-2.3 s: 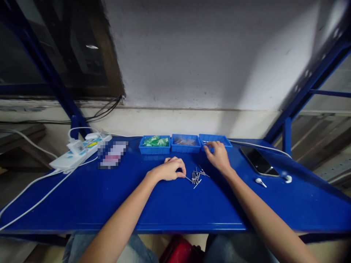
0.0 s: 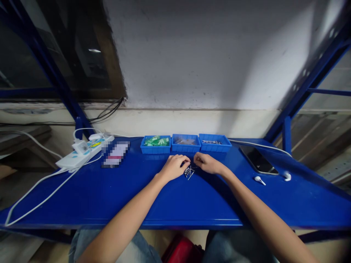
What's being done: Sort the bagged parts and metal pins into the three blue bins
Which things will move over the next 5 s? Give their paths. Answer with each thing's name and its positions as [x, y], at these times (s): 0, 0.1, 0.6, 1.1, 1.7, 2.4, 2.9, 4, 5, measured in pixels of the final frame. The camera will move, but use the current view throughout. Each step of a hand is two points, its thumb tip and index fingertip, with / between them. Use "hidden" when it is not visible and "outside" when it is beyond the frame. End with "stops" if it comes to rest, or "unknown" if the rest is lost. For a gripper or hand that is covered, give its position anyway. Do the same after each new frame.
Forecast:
thin metal pin: hidden hidden [189, 156] [188, 157] [188, 159] [205, 142] hidden hidden hidden
left hand: [189, 163]/[191, 163] [189, 162]/[191, 162] [187, 158]/[187, 159] [184, 157]/[185, 158] [185, 158]/[186, 160] [184, 158]/[187, 158] [184, 162]/[185, 165] [187, 169]/[181, 158] [175, 203]/[170, 180]
right hand: [198, 163]/[196, 163] [195, 160]/[195, 160] [190, 153]/[191, 151] [190, 158]/[190, 158] [193, 159]/[190, 160] [206, 142]/[204, 148] [193, 154]/[193, 152] [193, 168]/[192, 169] [202, 163]/[200, 164]

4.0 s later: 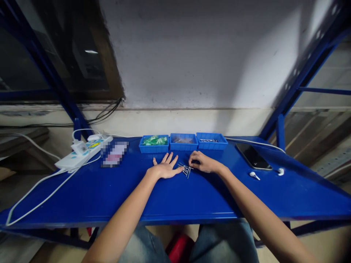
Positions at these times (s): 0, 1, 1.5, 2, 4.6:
thin metal pin: hidden [192, 162] [189, 154] [187, 151] hidden
left hand: [185, 167]/[179, 157] [173, 199]/[168, 177] unknown
right hand: [191, 166]/[189, 167] [199, 161]/[197, 162] [194, 152]/[194, 154] [191, 149]/[190, 153] [196, 160]/[194, 162]

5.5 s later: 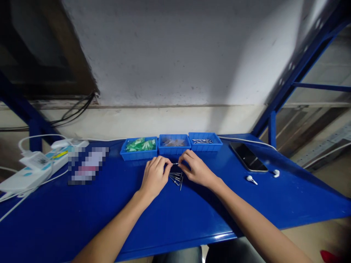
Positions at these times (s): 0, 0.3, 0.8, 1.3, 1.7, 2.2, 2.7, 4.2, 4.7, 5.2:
thin metal pin: [175, 164] [197, 143] hidden hidden hidden hidden hidden hidden hidden hidden
thin metal pin: hidden hidden [174, 174] [171, 166] [172, 163] hidden hidden hidden hidden hidden
thin metal pin: hidden hidden hidden hidden hidden [175, 175] [173, 167] hidden hidden hidden
left hand: [170, 164]/[170, 166] [172, 169]/[174, 166] [168, 170]/[169, 173] [167, 165]/[168, 168] [168, 163]/[170, 167] [171, 175]/[175, 173] [168, 166]/[170, 167] [179, 173]/[182, 176] [172, 165]/[172, 167] [175, 165]/[176, 164]
right hand: [180, 165]/[179, 164] [197, 146]/[196, 146] [182, 159]/[181, 156] [176, 166]/[175, 167] [175, 167]/[175, 167] [206, 144]/[209, 141] [174, 173]/[174, 167] [198, 148]/[200, 144] [179, 167]/[177, 167] [182, 162]/[182, 167]

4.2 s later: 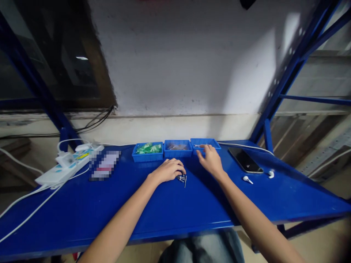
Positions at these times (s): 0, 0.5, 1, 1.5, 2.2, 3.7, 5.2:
thin metal pin: hidden [195, 198] [195, 198] [195, 198] hidden [178, 157] hidden
thin metal pin: hidden hidden hidden hidden hidden [180, 179] [186, 157]
left hand: [182, 173]/[185, 175] [176, 165]/[176, 167] [179, 164]/[180, 163] [178, 161]/[180, 161] [198, 194]/[196, 196] [177, 161]/[178, 164] [178, 166]/[180, 169]
right hand: [199, 151]/[200, 147] [182, 167]/[181, 167] [185, 162]/[185, 167] [183, 162]/[181, 163] [205, 146]/[205, 143] [186, 158]/[185, 159] [191, 157]/[189, 159]

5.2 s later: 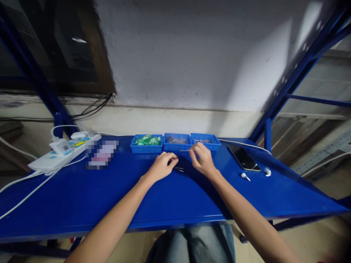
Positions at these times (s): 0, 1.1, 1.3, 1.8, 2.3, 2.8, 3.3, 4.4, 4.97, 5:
clear bags of small parts: [178, 140] [178, 140] [178, 140] [178, 140] [178, 140] [178, 140] [180, 138] [190, 145] stops
thin metal pin: [179, 170] [183, 148] hidden hidden hidden hidden hidden hidden hidden hidden
thin metal pin: [179, 168] [179, 168] [179, 168] [176, 158] [198, 140] hidden hidden hidden hidden hidden
left hand: [177, 160]/[178, 162] [175, 155]/[176, 161] [179, 168]/[180, 167] [174, 154]/[173, 164] [178, 157]/[179, 159] [181, 162]/[184, 150] [183, 143]/[182, 143] [183, 151]/[181, 138] [183, 150]/[183, 142] [182, 151]/[182, 143]
right hand: [191, 151]/[189, 153] [189, 151]/[187, 152] [206, 142]/[209, 140] [178, 161]/[177, 160] [198, 140]/[201, 139] [205, 142]/[207, 151] [212, 144]/[216, 145] [216, 144]/[216, 144] [219, 143]/[218, 141] [219, 143]/[218, 142]

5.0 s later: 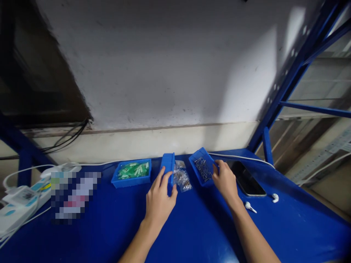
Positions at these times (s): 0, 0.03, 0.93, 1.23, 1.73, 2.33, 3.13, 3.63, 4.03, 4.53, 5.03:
blue plastic bin: [203, 167] [203, 167] [209, 176] [208, 179] [201, 182] [201, 179] [197, 155] stops
blue plastic bin: [168, 169] [167, 169] [154, 180] [154, 180] [154, 180] [154, 180] [154, 180] [154, 180] [154, 180] [154, 180] [150, 174]
clear bags of small parts: [182, 177] [182, 177] [166, 187] [166, 187] [174, 194] [167, 188] [179, 193] [178, 193] [179, 200] stops
bunch of metal pins: [202, 169] [203, 169] [205, 175] [199, 180] [189, 189] [197, 197] [197, 197] [191, 186] [192, 185] [188, 184] [197, 186]
left hand: [173, 184]/[173, 172] [173, 186]/[172, 174] [190, 172]/[186, 162] [194, 193]/[190, 180] [186, 202]/[178, 186] [194, 194]/[186, 182] [184, 192]/[177, 179] [180, 192]/[176, 184] [184, 195]/[179, 184] [150, 208]/[140, 186] [145, 190]/[141, 176]
right hand: [215, 166]/[214, 163] [215, 166]/[214, 163] [216, 179]/[226, 171] [212, 187]/[227, 179] [202, 199]/[215, 185] [207, 191]/[216, 179] [213, 152]/[215, 153] [189, 216]/[192, 194] [189, 212]/[192, 191] [180, 193]/[183, 175] [174, 200]/[175, 183]

